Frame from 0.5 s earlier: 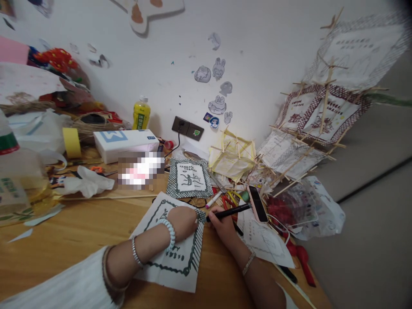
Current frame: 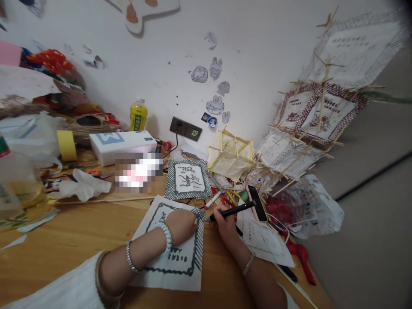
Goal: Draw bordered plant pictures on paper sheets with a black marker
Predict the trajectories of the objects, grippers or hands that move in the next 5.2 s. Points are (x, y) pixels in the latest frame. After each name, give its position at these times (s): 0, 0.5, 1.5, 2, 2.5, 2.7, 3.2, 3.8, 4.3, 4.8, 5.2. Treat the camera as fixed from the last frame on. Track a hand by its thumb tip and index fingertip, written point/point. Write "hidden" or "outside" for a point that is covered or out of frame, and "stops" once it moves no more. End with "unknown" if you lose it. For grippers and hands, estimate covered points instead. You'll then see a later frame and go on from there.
black marker pen: (231, 211) (235, 222) (233, 225) (235, 222) (231, 224) (233, 223) (232, 224) (235, 221) (231, 224) (235, 221) (232, 224)
left hand: (197, 224)/(192, 229) (183, 244)/(201, 242) (182, 267)/(204, 244) (196, 262)/(202, 243) (196, 260)/(199, 245) (195, 262)/(200, 245) (194, 261)/(200, 244) (195, 264)/(200, 245) (194, 263)/(201, 242) (193, 262)/(200, 242) (193, 260)/(200, 241)
right hand: (214, 210)/(213, 217) (218, 209)/(217, 201) (210, 224)/(205, 222) (213, 219)/(210, 219) (210, 226)/(205, 226) (213, 222)/(208, 222) (211, 227)/(205, 227) (215, 220)/(211, 222) (211, 228)/(205, 228) (214, 224)/(210, 225) (211, 228)/(206, 227)

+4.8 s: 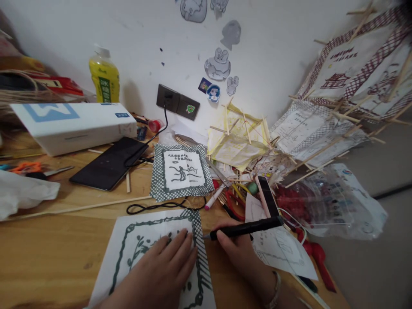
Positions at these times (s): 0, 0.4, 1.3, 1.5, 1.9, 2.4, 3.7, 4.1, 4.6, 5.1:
left hand: (190, 285)/(199, 253) (191, 281)/(199, 251) (191, 280)/(195, 254) (190, 281)/(195, 255) (188, 278)/(192, 254) (190, 277)/(192, 254) (196, 272)/(193, 246) (194, 272)/(193, 247) (190, 267)/(191, 242) (188, 259)/(188, 239)
right hand: (217, 231)/(212, 232) (213, 236)/(206, 236) (213, 238)/(207, 239) (217, 230)/(213, 229) (213, 241)/(206, 242) (219, 230)/(213, 230) (213, 244)/(206, 247) (216, 233)/(212, 235) (212, 243)/(207, 248) (218, 233)/(213, 234)

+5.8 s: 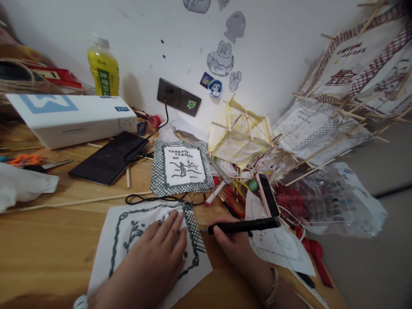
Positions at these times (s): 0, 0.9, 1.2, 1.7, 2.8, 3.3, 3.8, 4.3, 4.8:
black marker pen: (243, 226) (244, 228) (244, 228) (244, 224) (226, 249) (230, 248) (232, 241) (233, 233) (218, 230)
paper sheet with leafy branch drawing and partly hatched border: (151, 247) (151, 247) (151, 247) (151, 247) (160, 255) (185, 255) (188, 219) (200, 240) (189, 233)
left hand: (187, 252)/(188, 232) (187, 251)/(187, 232) (188, 252)/(187, 231) (187, 252)/(187, 232) (178, 268)/(197, 250) (183, 220)/(187, 209) (172, 208)/(172, 191) (175, 194)/(210, 230) (193, 232)/(193, 227)
right hand: (215, 227)/(210, 227) (215, 231)/(209, 232) (216, 236)/(210, 239) (218, 231)/(213, 232) (206, 228)/(204, 220) (212, 226)/(212, 217) unknown

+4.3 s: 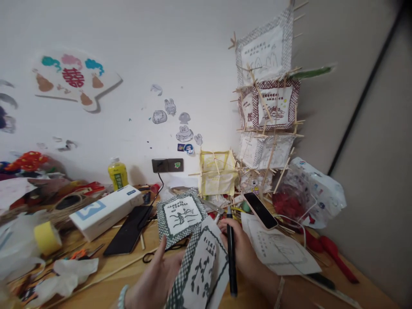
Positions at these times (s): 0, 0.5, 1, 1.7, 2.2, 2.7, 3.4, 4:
black marker pen: (231, 256) (220, 259) (228, 257) (228, 251) (227, 253) (228, 254) (228, 256) (241, 238)
paper sheet with leafy branch drawing and partly hatched border: (201, 269) (195, 269) (199, 264) (202, 259) (204, 260) (207, 261) (205, 261) (208, 245)
left hand: (171, 236)/(202, 255) (191, 262)/(195, 261) (171, 234)/(177, 234) (175, 240)/(177, 230) (178, 255)/(194, 239) (183, 263)/(201, 247) (179, 246)/(181, 224) (182, 242)/(184, 233)
right hand: (222, 234)/(218, 225) (215, 248)/(208, 228) (220, 238)/(216, 229) (223, 235)/(217, 225) (222, 238)/(216, 225) (223, 238)/(217, 225) (223, 238)/(217, 226) (231, 223)/(229, 217)

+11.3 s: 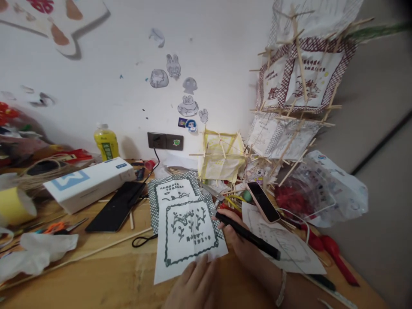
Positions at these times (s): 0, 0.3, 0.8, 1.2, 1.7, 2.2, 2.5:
black marker pen: (247, 235) (254, 225) (244, 228) (244, 233) (245, 234) (244, 228) (244, 233)
paper sheet with leafy branch drawing and partly hatched border: (188, 234) (182, 237) (180, 235) stops
left hand: (213, 292)/(218, 276) (213, 295)/(217, 272) (213, 308)/(215, 273) stops
right hand: (226, 225)/(217, 213) (229, 222)/(225, 225) (222, 233)/(220, 241) (220, 240)/(216, 246) (221, 241)/(217, 247) (223, 237)/(225, 249) (219, 241)/(216, 248)

